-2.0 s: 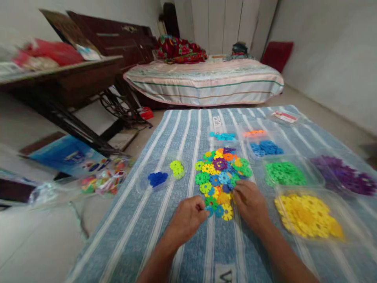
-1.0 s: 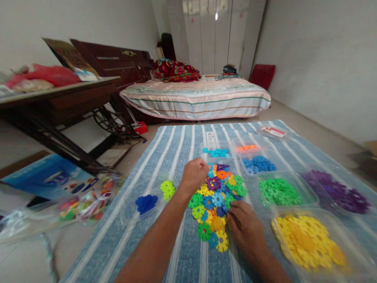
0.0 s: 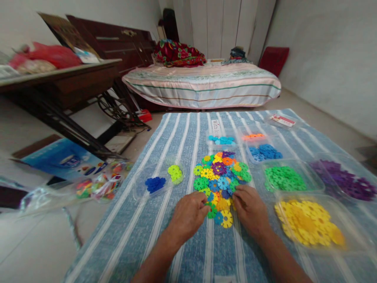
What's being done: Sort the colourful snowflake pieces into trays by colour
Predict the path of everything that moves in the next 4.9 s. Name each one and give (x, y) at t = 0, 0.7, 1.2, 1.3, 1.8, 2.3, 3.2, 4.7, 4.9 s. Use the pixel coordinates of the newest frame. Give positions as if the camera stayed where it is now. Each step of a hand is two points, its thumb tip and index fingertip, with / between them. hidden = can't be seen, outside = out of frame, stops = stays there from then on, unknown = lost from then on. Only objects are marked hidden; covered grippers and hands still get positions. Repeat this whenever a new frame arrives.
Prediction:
green snowflake piece: (211, 211) (215, 202) hidden hidden hidden hidden hidden hidden hidden
green snowflake pieces: hidden hidden hidden hidden hidden hidden (281, 179) (298, 184) (270, 196)
left hand: (206, 208)/(206, 211) (213, 200)/(213, 202) (265, 165)/(266, 165) (247, 170)/(248, 174) (202, 188)/(204, 192) (196, 189)/(198, 186) (200, 189)/(197, 179) (197, 187)/(200, 184) (199, 188)/(202, 184)
right hand: (236, 197)/(232, 195) (236, 196)/(231, 195) (236, 196)/(231, 194) (237, 195)/(231, 194) (238, 196)/(233, 191) (235, 198)/(232, 192) (273, 174)/(274, 171) (285, 174)/(287, 173) (260, 191)/(258, 185)

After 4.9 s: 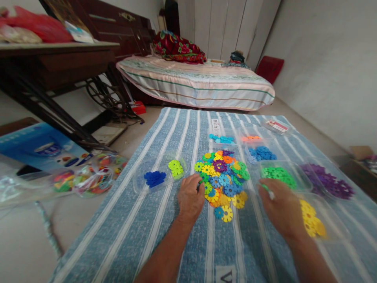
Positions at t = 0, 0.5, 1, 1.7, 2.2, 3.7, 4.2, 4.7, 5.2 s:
green snowflake pieces: (269, 192) hidden hidden hidden hidden hidden (265, 179) hidden hidden
blue snowflake piece: (219, 212) (219, 212) (219, 212) (219, 212) (219, 212) hidden (250, 171) (240, 165) (232, 157)
right hand: (260, 187)/(258, 182) (225, 202)/(220, 198) (241, 203)/(236, 199) (243, 199)/(242, 193) (257, 203)/(254, 201) (225, 216)/(218, 215) (255, 171)/(251, 172) (243, 163)/(243, 171) (232, 153)/(239, 162)

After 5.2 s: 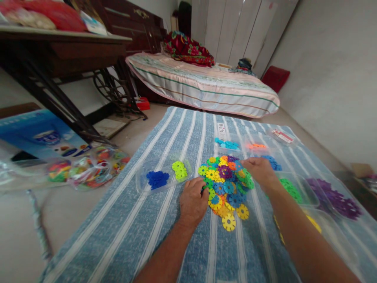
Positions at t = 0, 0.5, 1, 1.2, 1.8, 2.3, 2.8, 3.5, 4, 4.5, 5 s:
yellow snowflake piece: hidden hidden hidden hidden hidden hidden hidden (219, 200) (219, 200) (259, 216) (323, 241)
right hand: (240, 160)/(247, 169) (228, 178)/(227, 181) (215, 205)/(216, 196) (215, 204)/(215, 201) (239, 145)/(239, 143) (214, 205)/(214, 198) (226, 210)/(219, 206) (312, 222)/(309, 219) (274, 222)/(270, 217) (219, 207)/(216, 203) (308, 226)/(310, 224)

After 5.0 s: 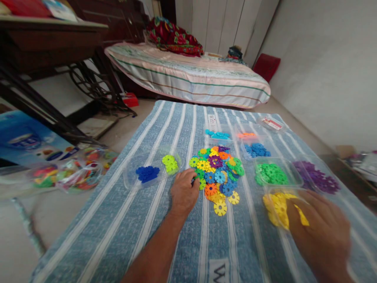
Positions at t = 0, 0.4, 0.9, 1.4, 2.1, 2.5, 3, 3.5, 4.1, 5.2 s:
orange snowflake piece: (211, 189) (211, 189) (212, 187) (209, 192) (220, 191) (247, 131) hidden hidden hidden hidden
yellow snowflake piece: hidden hidden hidden hidden hidden hidden hidden hidden (216, 190) (255, 148)
left hand: (195, 178)/(197, 177) (213, 188)/(210, 185) (213, 189)/(213, 188) (207, 181)/(207, 185) (218, 187)/(216, 199) (207, 182)/(208, 189) (204, 185)/(204, 192) (207, 192)/(206, 198) stops
right hand: (289, 204)/(291, 203) (236, 204)/(231, 201) (238, 184)/(235, 181) (238, 184)/(234, 182) (227, 193)/(222, 191) (247, 134)/(247, 137) (217, 185)/(215, 184) (215, 199)/(213, 194) (223, 194)/(217, 193) (257, 144)/(255, 149)

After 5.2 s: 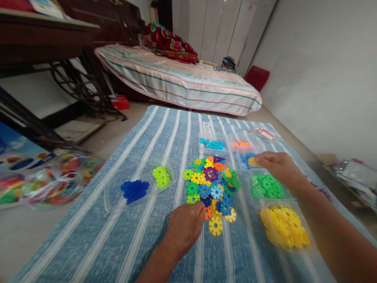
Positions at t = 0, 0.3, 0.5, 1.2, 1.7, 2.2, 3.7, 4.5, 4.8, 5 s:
yellow snowflake piece: (216, 226) (216, 226) (216, 226) (214, 222) (285, 232) hidden hidden hidden hidden hidden
yellow snowflake piece: (253, 162) (282, 203) hidden hidden hidden hidden hidden hidden hidden hidden
blue snowflake piece: hidden hidden hidden hidden hidden hidden (227, 210) (263, 165) hidden hidden
left hand: (203, 211)/(202, 216) (204, 211)/(203, 216) (204, 212)/(203, 215) (205, 218)/(204, 206) (207, 217)/(204, 212) (207, 222)/(204, 218) (206, 219)/(204, 217) (203, 210)/(202, 211) (194, 198)/(195, 194) (190, 197)/(193, 191)
right hand: (256, 158)/(253, 163) (284, 199)/(284, 205) (287, 211)/(286, 215) (218, 231)/(213, 224) (275, 220)/(272, 220) (232, 234)/(227, 228) (227, 215)/(228, 205) (261, 167)/(259, 163) (226, 206)/(224, 203) (221, 211)/(219, 203)

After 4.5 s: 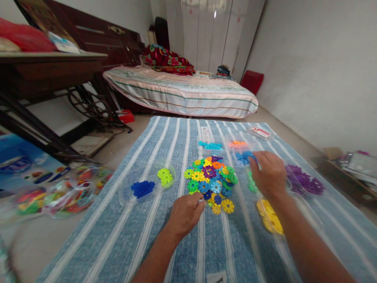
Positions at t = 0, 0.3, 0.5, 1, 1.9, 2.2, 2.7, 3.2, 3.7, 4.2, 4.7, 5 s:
dark blue snowflake piece: (218, 200) (218, 200) (218, 200) (217, 202) (219, 202) (183, 184) hidden hidden hidden hidden hidden hidden
yellow snowflake piece: hidden hidden hidden hidden hidden hidden hidden (213, 199) (217, 199) (231, 188) hidden hidden
left hand: (203, 202)/(203, 204) (194, 193)/(195, 189) (191, 191)/(193, 187) (205, 199)/(209, 198) (218, 208)/(220, 210) (181, 185)/(183, 186) (140, 189)/(144, 189) (198, 195)/(197, 202) (213, 198)/(211, 201) (233, 192)/(229, 200) (245, 190)/(247, 194) (219, 189)/(216, 185)
right hand: (250, 160)/(249, 157) (223, 198)/(222, 195) (219, 203)/(217, 196) (220, 207)/(216, 201) (224, 208)/(220, 207) (226, 207)/(222, 205) (230, 204)/(226, 203) (229, 201)/(226, 202) (231, 198)/(227, 199) (233, 196)/(229, 196) unknown

